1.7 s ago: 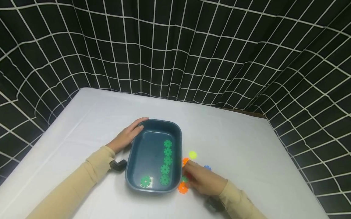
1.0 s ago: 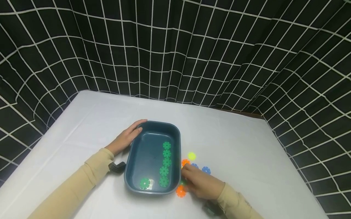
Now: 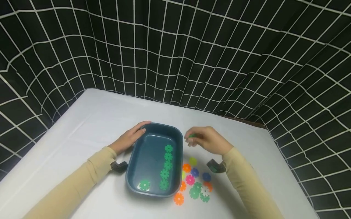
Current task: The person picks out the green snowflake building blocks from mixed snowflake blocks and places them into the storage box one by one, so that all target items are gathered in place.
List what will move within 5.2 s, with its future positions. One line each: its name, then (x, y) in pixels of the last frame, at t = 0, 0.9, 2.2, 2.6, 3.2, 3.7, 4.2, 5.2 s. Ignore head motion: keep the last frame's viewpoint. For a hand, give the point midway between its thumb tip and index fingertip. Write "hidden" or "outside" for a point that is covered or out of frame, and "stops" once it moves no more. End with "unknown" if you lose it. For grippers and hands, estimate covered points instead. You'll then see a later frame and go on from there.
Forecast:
green snowflake block: (191, 136) hidden (157, 148) (152, 165) (152, 167) stops
green snowflake block: (195, 193) (195, 193) (195, 193) (195, 193) (195, 193) (195, 193) (195, 193) (196, 154)
right hand: (190, 142) (164, 142) (158, 148) (152, 163) (151, 165) (170, 164) (197, 192) (195, 156)

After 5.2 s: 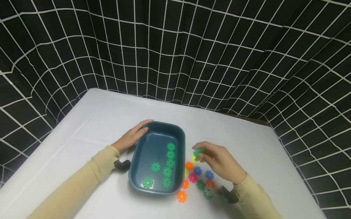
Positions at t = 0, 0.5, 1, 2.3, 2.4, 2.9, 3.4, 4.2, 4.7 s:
green snowflake block: (198, 152) (167, 131) (158, 150) (158, 158) stops
green snowflake block: (201, 184) (201, 184) (201, 184) (201, 184) (201, 184) (201, 184) (201, 184) (200, 185) (194, 162)
right hand: (197, 154) (168, 131) (158, 150) (157, 151) (158, 151) (161, 146) (196, 159) (201, 186) (197, 161)

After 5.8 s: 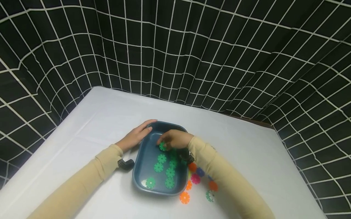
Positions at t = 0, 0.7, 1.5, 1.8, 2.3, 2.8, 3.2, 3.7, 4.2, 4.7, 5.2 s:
green snowflake block: (210, 196) (210, 196) (210, 196) (210, 196) (210, 196) (209, 194) (212, 196) (215, 199) (218, 201) (215, 162) (176, 134)
right hand: (164, 146) (168, 143) (216, 189) (214, 197) (212, 196) (210, 198) (209, 199) (209, 194) (215, 194) (213, 158) (176, 133)

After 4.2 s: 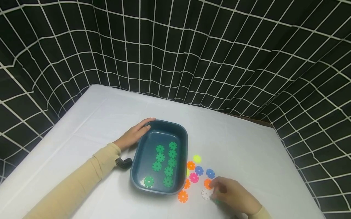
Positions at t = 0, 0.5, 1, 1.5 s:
green snowflake block: (216, 200) (214, 162) (174, 132) (161, 139)
right hand: (214, 193) (212, 157) (175, 132) (161, 139)

